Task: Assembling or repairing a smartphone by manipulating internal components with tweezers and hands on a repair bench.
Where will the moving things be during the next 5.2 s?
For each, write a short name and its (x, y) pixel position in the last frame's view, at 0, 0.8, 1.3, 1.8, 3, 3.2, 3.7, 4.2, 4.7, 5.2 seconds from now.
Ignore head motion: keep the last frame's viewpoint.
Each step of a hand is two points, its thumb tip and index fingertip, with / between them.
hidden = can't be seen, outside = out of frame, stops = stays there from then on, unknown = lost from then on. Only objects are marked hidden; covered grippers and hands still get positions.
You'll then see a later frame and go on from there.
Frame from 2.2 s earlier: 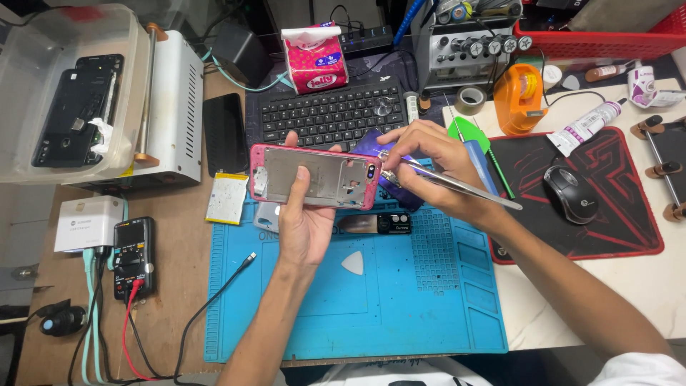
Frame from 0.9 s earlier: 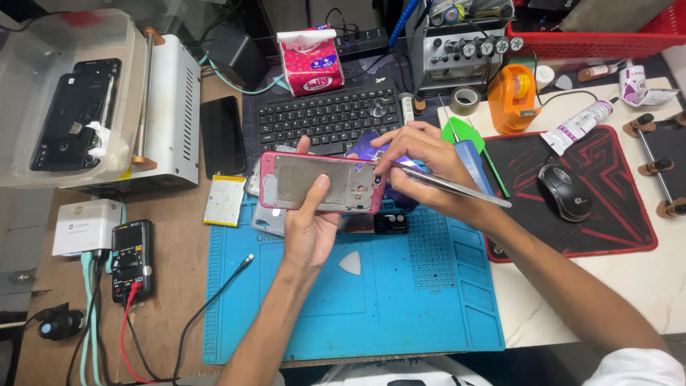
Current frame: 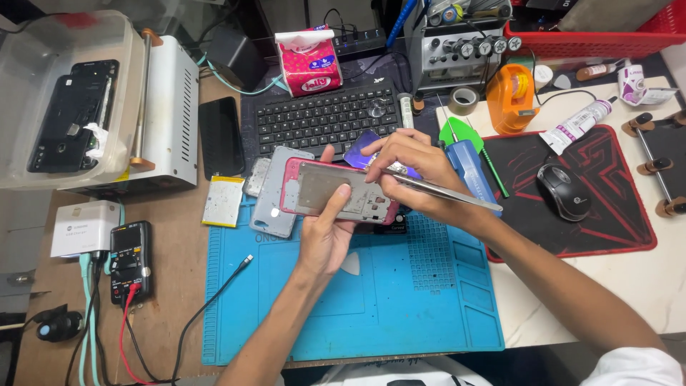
pink phone frame: (340, 192) (344, 194) (327, 187) (337, 192) (361, 205) (366, 208) (383, 219) (326, 187) (312, 182) (299, 177)
metal tweezers: (444, 192) (447, 185) (450, 182) (445, 187) (450, 191) (452, 192) (452, 190) (454, 186) (460, 178) (461, 174)
left hand: (345, 189)/(326, 151) (348, 192)/(328, 153) (331, 184)/(307, 145) (338, 185)/(328, 152) (371, 200)/(372, 181) (376, 204)/(376, 185) (392, 219)/(395, 202) (325, 182)/(312, 156) (328, 181)/(313, 144) (316, 178)/(288, 139)
right hand: (376, 176)/(371, 181) (377, 173)/(375, 179) (380, 169)/(378, 175) (376, 174)/(372, 180) (379, 175)/(373, 182) (381, 174)/(375, 181) (382, 172)/(374, 179) (383, 167)/(377, 174) (387, 159)/(382, 161) (382, 162)/(381, 166)

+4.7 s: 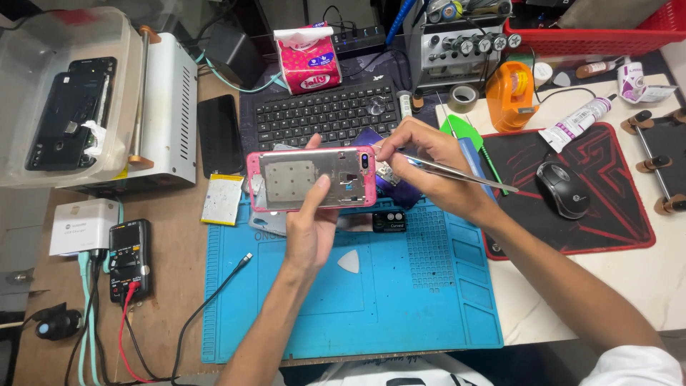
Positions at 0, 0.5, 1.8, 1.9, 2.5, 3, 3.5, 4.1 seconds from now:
left hand: (327, 179)/(312, 141) (315, 175)/(287, 136) (311, 173)/(287, 136) (311, 174)/(287, 136) (312, 174)/(288, 136) (313, 174)/(289, 136) stops
right hand: (386, 156)/(381, 159) (381, 159)/(380, 163) (377, 170)/(374, 173) (377, 171)/(374, 174) (376, 173)/(373, 176) (377, 170)/(373, 174) (379, 166)/(376, 170) (379, 166)/(378, 170)

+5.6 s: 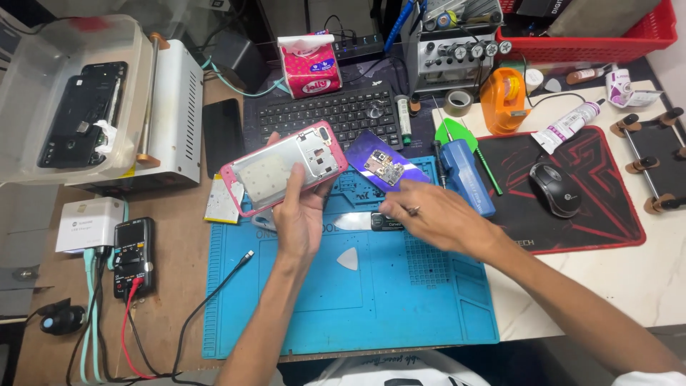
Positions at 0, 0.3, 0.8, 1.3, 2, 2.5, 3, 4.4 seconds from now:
pink phone frame: (284, 168) (293, 169) (302, 174) (325, 184) (381, 212) (370, 198) (362, 172) (357, 179)
metal tweezers: (411, 209) (398, 228) (413, 239) stops
blue electric rotary tool: (467, 179) (467, 179) (467, 179) (467, 179) (467, 179) (448, 167) (465, 162) (426, 167)
left hand: (296, 166)/(270, 136) (313, 170)/(279, 132) (325, 174)/(291, 139) (350, 185)/(342, 151) (396, 207)/(401, 186) (379, 191)/(382, 176) (340, 141)/(378, 140) (361, 172)/(349, 116)
right hand: (381, 197)/(400, 224) (374, 230)/(407, 242) (370, 185)/(366, 161) (376, 150)/(373, 154) (403, 169)/(390, 160) (432, 155)/(439, 129) (441, 174)/(469, 141) (406, 197)/(410, 172)

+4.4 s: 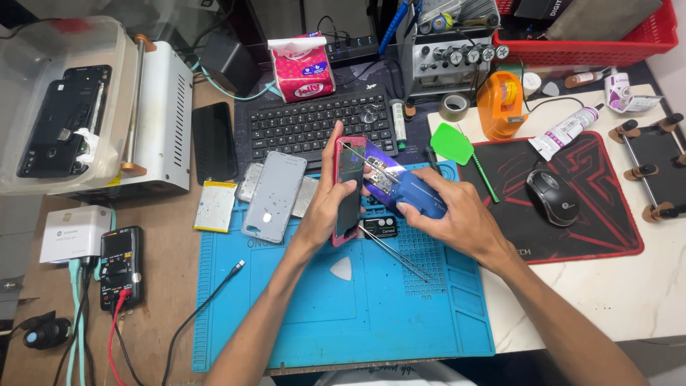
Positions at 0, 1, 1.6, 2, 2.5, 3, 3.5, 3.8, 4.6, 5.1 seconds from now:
pink phone frame: (348, 191) (335, 182) (335, 182) (332, 181) (347, 186) (353, 196) (353, 199) (354, 199) (321, 169) (287, 162)
blue electric rotary tool: (416, 194) (399, 213) (392, 218) (389, 221) (403, 207) (455, 165) (455, 169) (457, 172) (442, 199) (442, 199)
left hand: (353, 184)/(340, 126) (300, 166)/(313, 123) (301, 178)/(298, 134) (297, 179)/(291, 135) (321, 172)/(317, 130) (325, 172)/(338, 125) (316, 168)/(368, 136) (320, 161)/(383, 143) (359, 181)/(356, 143) (314, 159)/(310, 119)
right hand: (399, 209)/(404, 183) (381, 225)/(382, 201) (372, 227)/(375, 207) (370, 232)/(374, 208) (383, 215)/(386, 192) (436, 173)/(460, 146) (439, 175)/(469, 155) (438, 175)/(467, 143) (365, 165)/(369, 157) (392, 262)/(404, 252)

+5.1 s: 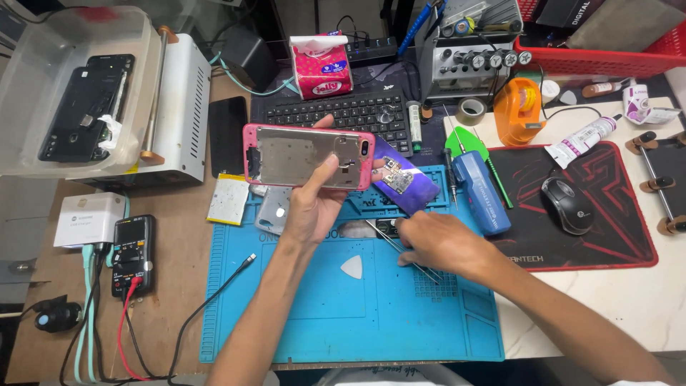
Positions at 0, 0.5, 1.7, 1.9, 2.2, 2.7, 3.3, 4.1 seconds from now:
pink phone frame: (309, 158) (306, 165) (334, 195) (334, 195) (330, 185) (331, 178) (334, 179) (337, 181)
metal tweezers: (407, 254) (424, 171) (470, 197) (473, 200) (433, 205) (433, 200) (439, 196) (447, 198)
left hand: (336, 156)/(333, 116) (347, 169)/(333, 126) (359, 188)/(353, 162) (361, 188)/(355, 162) (356, 177)/(356, 154) (366, 180)/(356, 154) (353, 176)/(344, 152) (356, 179)/(350, 156)
right hand: (404, 264)/(416, 254) (420, 185)/(416, 184) (409, 190)/(438, 191) (411, 191)/(440, 193) (390, 189)/(402, 190) (390, 188)/(401, 191) (396, 186)/(406, 190) (398, 186)/(409, 191)

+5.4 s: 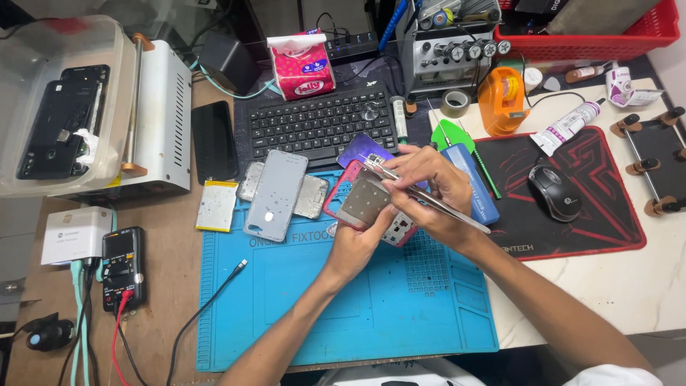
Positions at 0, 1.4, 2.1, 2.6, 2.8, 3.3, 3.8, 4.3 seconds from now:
pink phone frame: (372, 204) (332, 184) (296, 176) (324, 181) (323, 182) (330, 184) (323, 182) (317, 182)
metal tweezers: (429, 198) (424, 200) (426, 193) (427, 195) (424, 194) (389, 180) (358, 168) (365, 169)
left hand: (395, 205)/(397, 181) (355, 184)/(350, 160) (317, 171)/(305, 148) (345, 179)/(336, 156) (346, 179)/(337, 155) (347, 188)/(348, 169) (341, 182)/(346, 163) (335, 177)/(336, 154)
right hand: (384, 182)/(398, 186) (381, 185)/(394, 190) (386, 176)/(400, 184) (383, 182)/(397, 187) (379, 180)/(394, 184) (346, 171)/(359, 173) (313, 161)/(324, 164) (324, 162)/(335, 165)

